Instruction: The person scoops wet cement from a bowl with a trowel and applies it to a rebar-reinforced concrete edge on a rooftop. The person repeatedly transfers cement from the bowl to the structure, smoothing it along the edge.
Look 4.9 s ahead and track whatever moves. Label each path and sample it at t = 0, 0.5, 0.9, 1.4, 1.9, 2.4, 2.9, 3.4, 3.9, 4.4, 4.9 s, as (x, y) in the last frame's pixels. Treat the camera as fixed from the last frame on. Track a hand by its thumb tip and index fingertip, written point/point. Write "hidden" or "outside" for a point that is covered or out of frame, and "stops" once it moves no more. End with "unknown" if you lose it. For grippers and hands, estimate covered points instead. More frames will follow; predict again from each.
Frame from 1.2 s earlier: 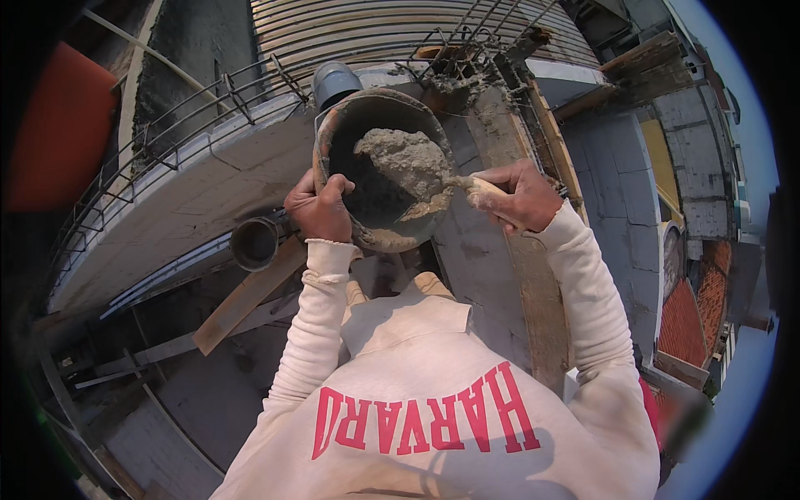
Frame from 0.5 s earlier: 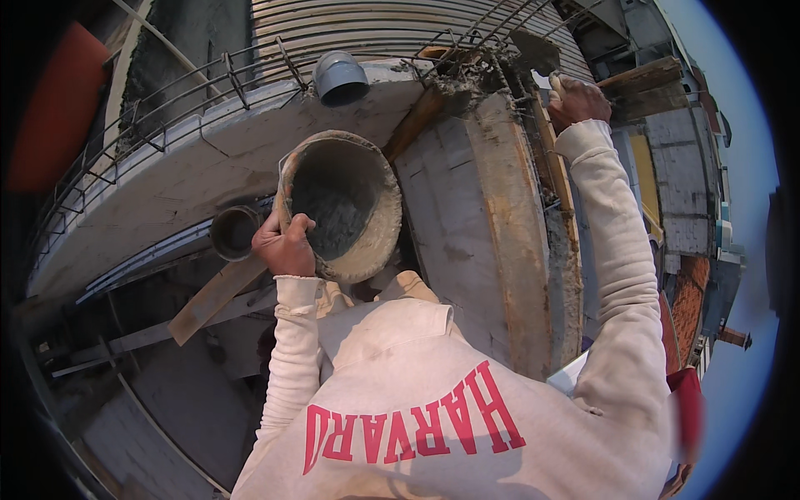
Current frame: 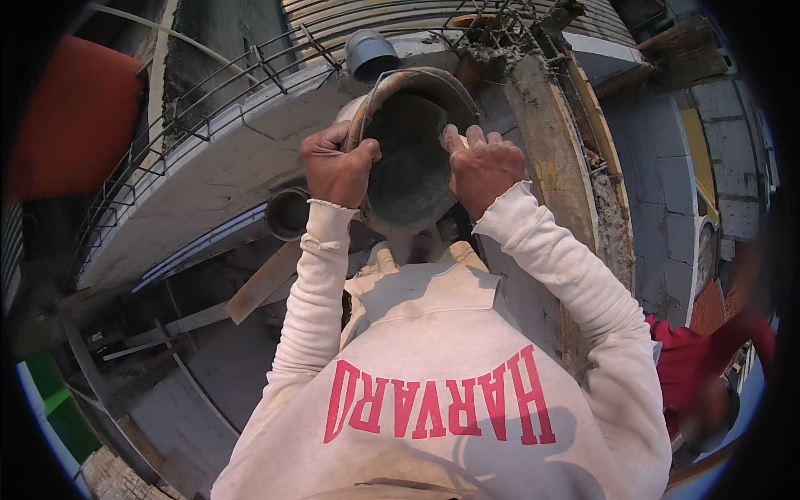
cement-stained bucket: (410, 150) (417, 134) (439, 122) (396, 139) (370, 169) (412, 133) (422, 120) (365, 146) (351, 178) (399, 130) (408, 109)
wooden-handled trowel: (438, 127) (454, 147) (446, 160) (585, 80) (576, 31) (454, 128) (435, 167) (578, 83) (580, 23) (408, 134) (448, 99)
left hand: (368, 146)/(372, 120) (384, 137)/(393, 122) (381, 125)/(381, 96) (352, 154)/(355, 157) (330, 185)/(335, 179) (379, 139)/(378, 137) (366, 132)/(368, 122) (316, 168)/(319, 169) (309, 196)/(314, 192) (339, 123)/(347, 110) (368, 102)/(353, 107)
right hand: (463, 161)/(461, 140) (479, 155)/(485, 144) (470, 181)/(462, 172) (615, 95)/(603, 98) (593, 62)/(598, 45) (475, 155)/(478, 138) (460, 185)/(452, 176) (609, 99)/(597, 107) (594, 55)/(602, 42) (438, 177)/(432, 155) (469, 139)/(469, 118)

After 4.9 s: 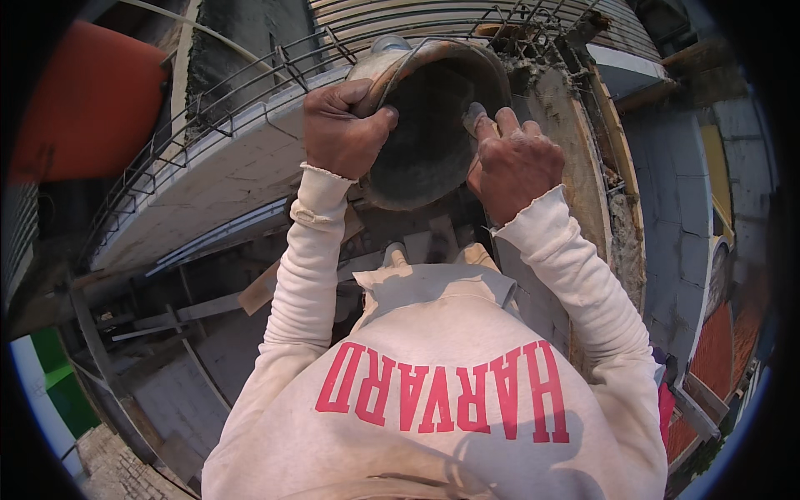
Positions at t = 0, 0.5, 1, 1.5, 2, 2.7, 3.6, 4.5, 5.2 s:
cement-stained bucket: (428, 122) (442, 113) (398, 147) (375, 180) (393, 122) (411, 135) (418, 144) (435, 126) (380, 190)
wooden-handled trowel: (468, 112) (445, 163) (564, 123) (592, 52) (470, 134) (499, 138) (438, 129) (461, 162) (591, 92)
left hand: (388, 114)/(373, 119) (380, 119)/(382, 103) (349, 164)/(355, 163) (332, 197)/(338, 196) (353, 137)/(352, 136) (361, 132)/(360, 128) (374, 126)/(371, 106) (379, 135)/(367, 128) (340, 203)/(341, 205)
right hand: (487, 153)/(488, 133) (459, 172)/(461, 183) (594, 145)/(576, 145) (597, 78)/(604, 66) (485, 163)/(492, 155) (535, 162)/(516, 155) (454, 176)/(447, 152) (471, 177)/(474, 177) (610, 121)/(598, 112)

